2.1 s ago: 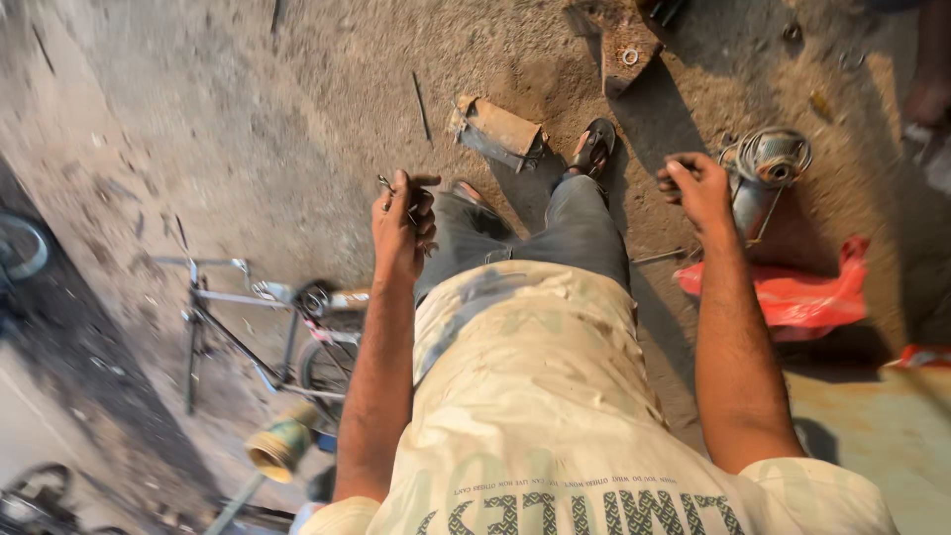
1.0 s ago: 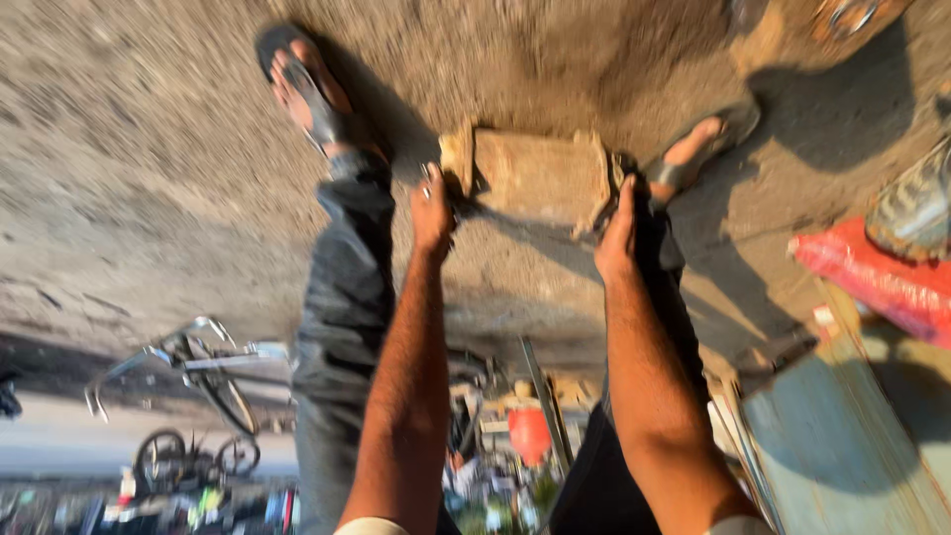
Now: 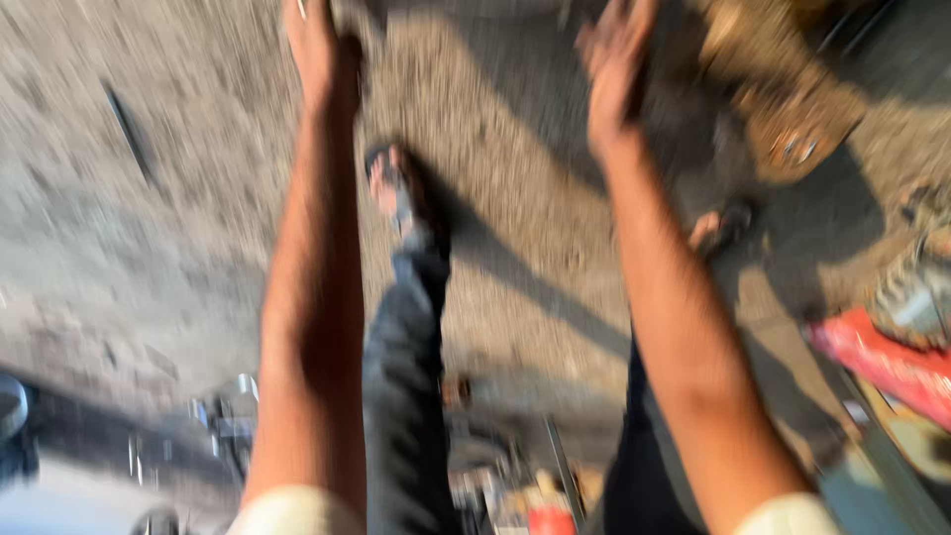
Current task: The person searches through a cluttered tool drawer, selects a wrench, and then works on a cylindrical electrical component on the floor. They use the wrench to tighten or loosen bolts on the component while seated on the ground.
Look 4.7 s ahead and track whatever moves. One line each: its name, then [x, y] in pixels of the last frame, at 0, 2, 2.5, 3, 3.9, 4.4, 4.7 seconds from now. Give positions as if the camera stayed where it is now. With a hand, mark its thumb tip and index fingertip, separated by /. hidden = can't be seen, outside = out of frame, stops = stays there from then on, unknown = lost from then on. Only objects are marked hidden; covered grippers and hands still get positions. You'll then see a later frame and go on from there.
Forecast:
green metal pump with coiled cable: [915, 285] hidden hidden hidden [666, 282] [656, 272] [654, 267]
left hand: outside [746, 6]/outside [805, 40]/outside [812, 42]/outside [828, 67]/outside [849, 91]/outside [861, 128]/[925, 73]

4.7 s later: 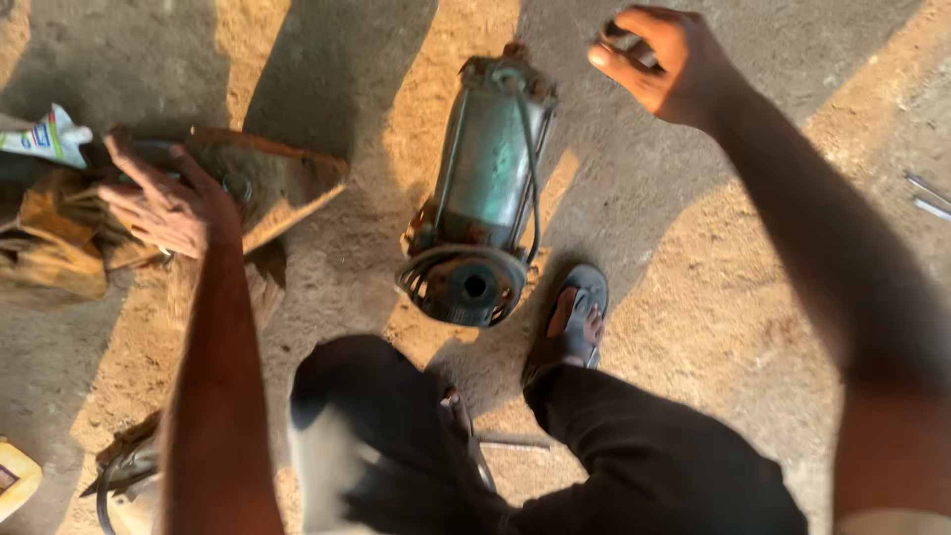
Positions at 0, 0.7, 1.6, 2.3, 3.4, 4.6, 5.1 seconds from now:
green metal pump with coiled cable: [487, 181] [474, 186] [649, 218] [617, 218] [593, 217] [585, 216] [583, 214]
open-ended steel wrench: hidden hidden hidden [698, 257] [685, 259] [651, 261] [663, 249]
small shiny open-ended wrench: hidden hidden hidden [649, 282] [670, 295] stops
left hand: [163, 116]/[89, 101] [470, 235]/[465, 223] [645, 207]/[682, 192] [680, 256]/[712, 237] [563, 172]/[535, 167] [523, 190]/[529, 179] [521, 187]/[526, 178]
right hand: [594, 57]/[603, 41] [483, 60]/[472, 60] [737, 231]/[741, 222] [629, 317]/[623, 306] [706, 267]/[698, 274] [651, 262]/[638, 271] [679, 274]/[674, 291]

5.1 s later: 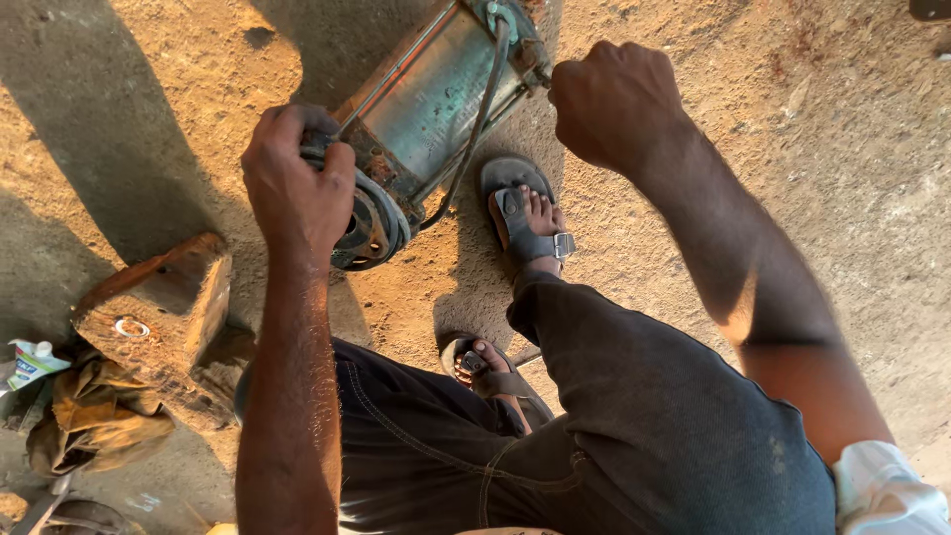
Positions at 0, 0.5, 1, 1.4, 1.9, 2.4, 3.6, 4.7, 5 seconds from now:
open-ended steel wrench: [550, 79] [552, 87] [555, 81] [553, 86] [582, 87] [563, 82] [566, 80] [554, 104] [560, 96]
right hand: [585, 95]/[592, 118] [552, 88]/[559, 100] [577, 95]/[575, 92] [565, 99]/[562, 91] [591, 106]/[601, 110] [572, 85]/[589, 103] [578, 100]/[587, 99] [544, 131]/[540, 125] [497, 170]/[496, 174]

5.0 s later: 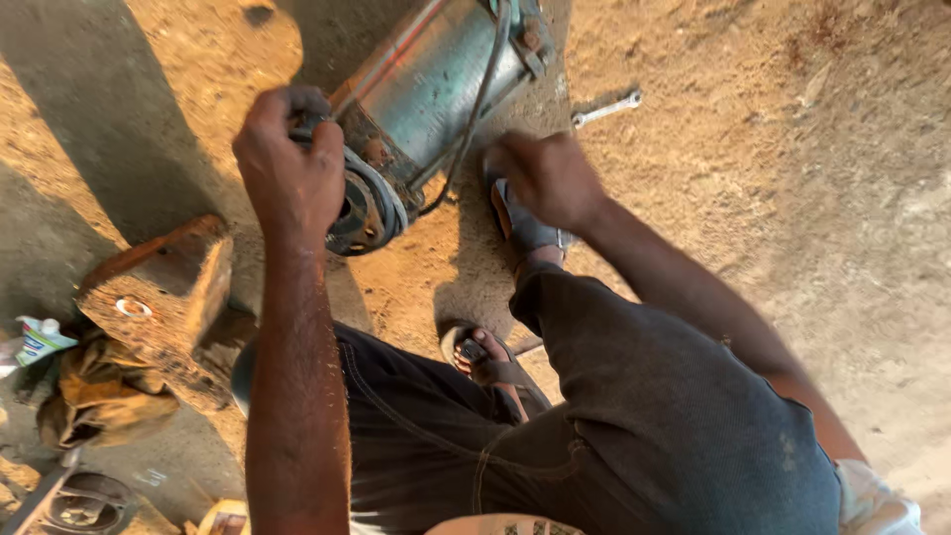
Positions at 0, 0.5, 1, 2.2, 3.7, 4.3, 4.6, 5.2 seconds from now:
open-ended steel wrench: [564, 80] [576, 65] [556, 65] [590, 50] [573, 52] [573, 52] [572, 57] [585, 45]
right hand: [498, 155]/[498, 160] [586, 99]/[581, 84] [580, 80]/[597, 103] [555, 60]/[558, 64] [554, 60]/[555, 61] [548, 61]/[556, 68] [549, 62]/[548, 61] [557, 64]/[565, 53]

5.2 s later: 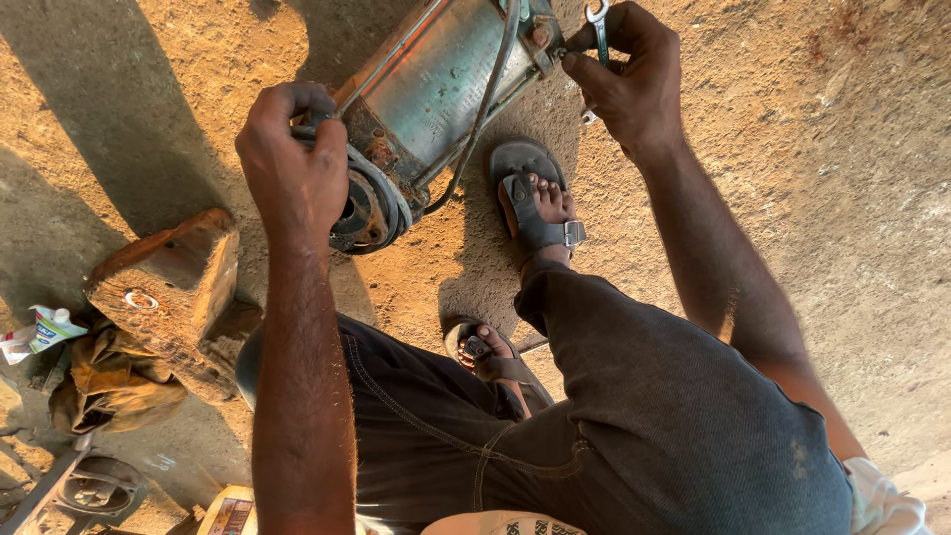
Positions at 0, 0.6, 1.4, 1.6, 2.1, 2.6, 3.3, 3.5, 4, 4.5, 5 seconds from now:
open-ended steel wrench: [600, 36] [603, 70] [585, 84] [585, 83] [584, 88] [590, 70] [652, 33] [675, 29] outside outside outside
small metal nut: [560, 53] [555, 55] [552, 57] [552, 56] [553, 59] [585, 59] [622, 60] stops
left hand: [321, 125]/[325, 107] [321, 128]/[325, 110] [318, 131]/[324, 112] [318, 132]/[323, 115] [319, 131]/[323, 113] [321, 131]/[326, 113] [320, 129]/[326, 107] [321, 128]/[328, 107] [339, 112]/[335, 92] [354, 104]/[344, 93] [353, 109]/[342, 97]
right hand: [571, 55]/[579, 44] [568, 65]/[565, 55] [578, 57]/[557, 56] [564, 63]/[556, 57] [563, 65]/[552, 57] [577, 59]/[576, 45] [647, 43]/[648, 48] [669, 37]/[661, 45] [686, 13]/outside outside outside

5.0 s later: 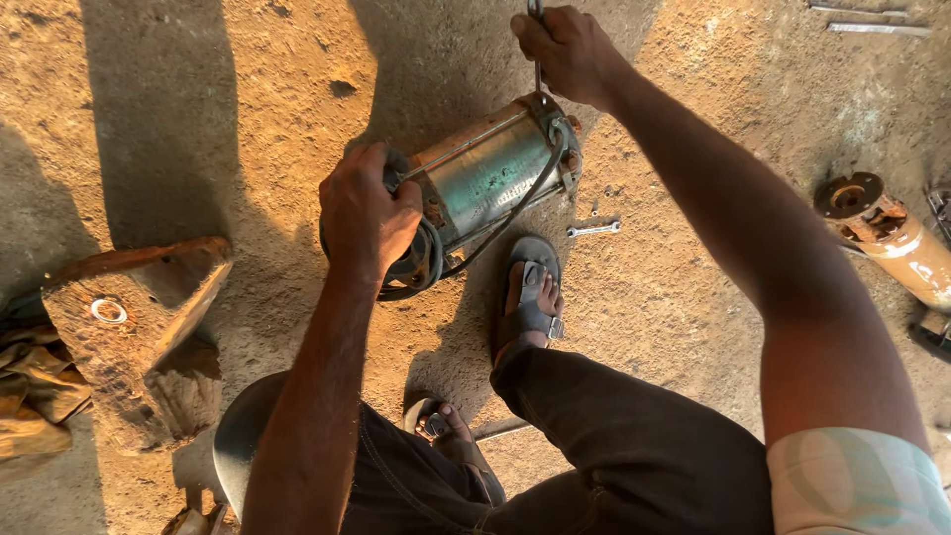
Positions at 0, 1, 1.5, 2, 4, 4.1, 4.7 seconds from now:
open-ended steel wrench: [538, 52] [548, 95] [545, 90] [542, 86] hidden hidden [569, 76]
right hand: [516, 18]/[533, 60] [568, 10]/[567, 55] unknown

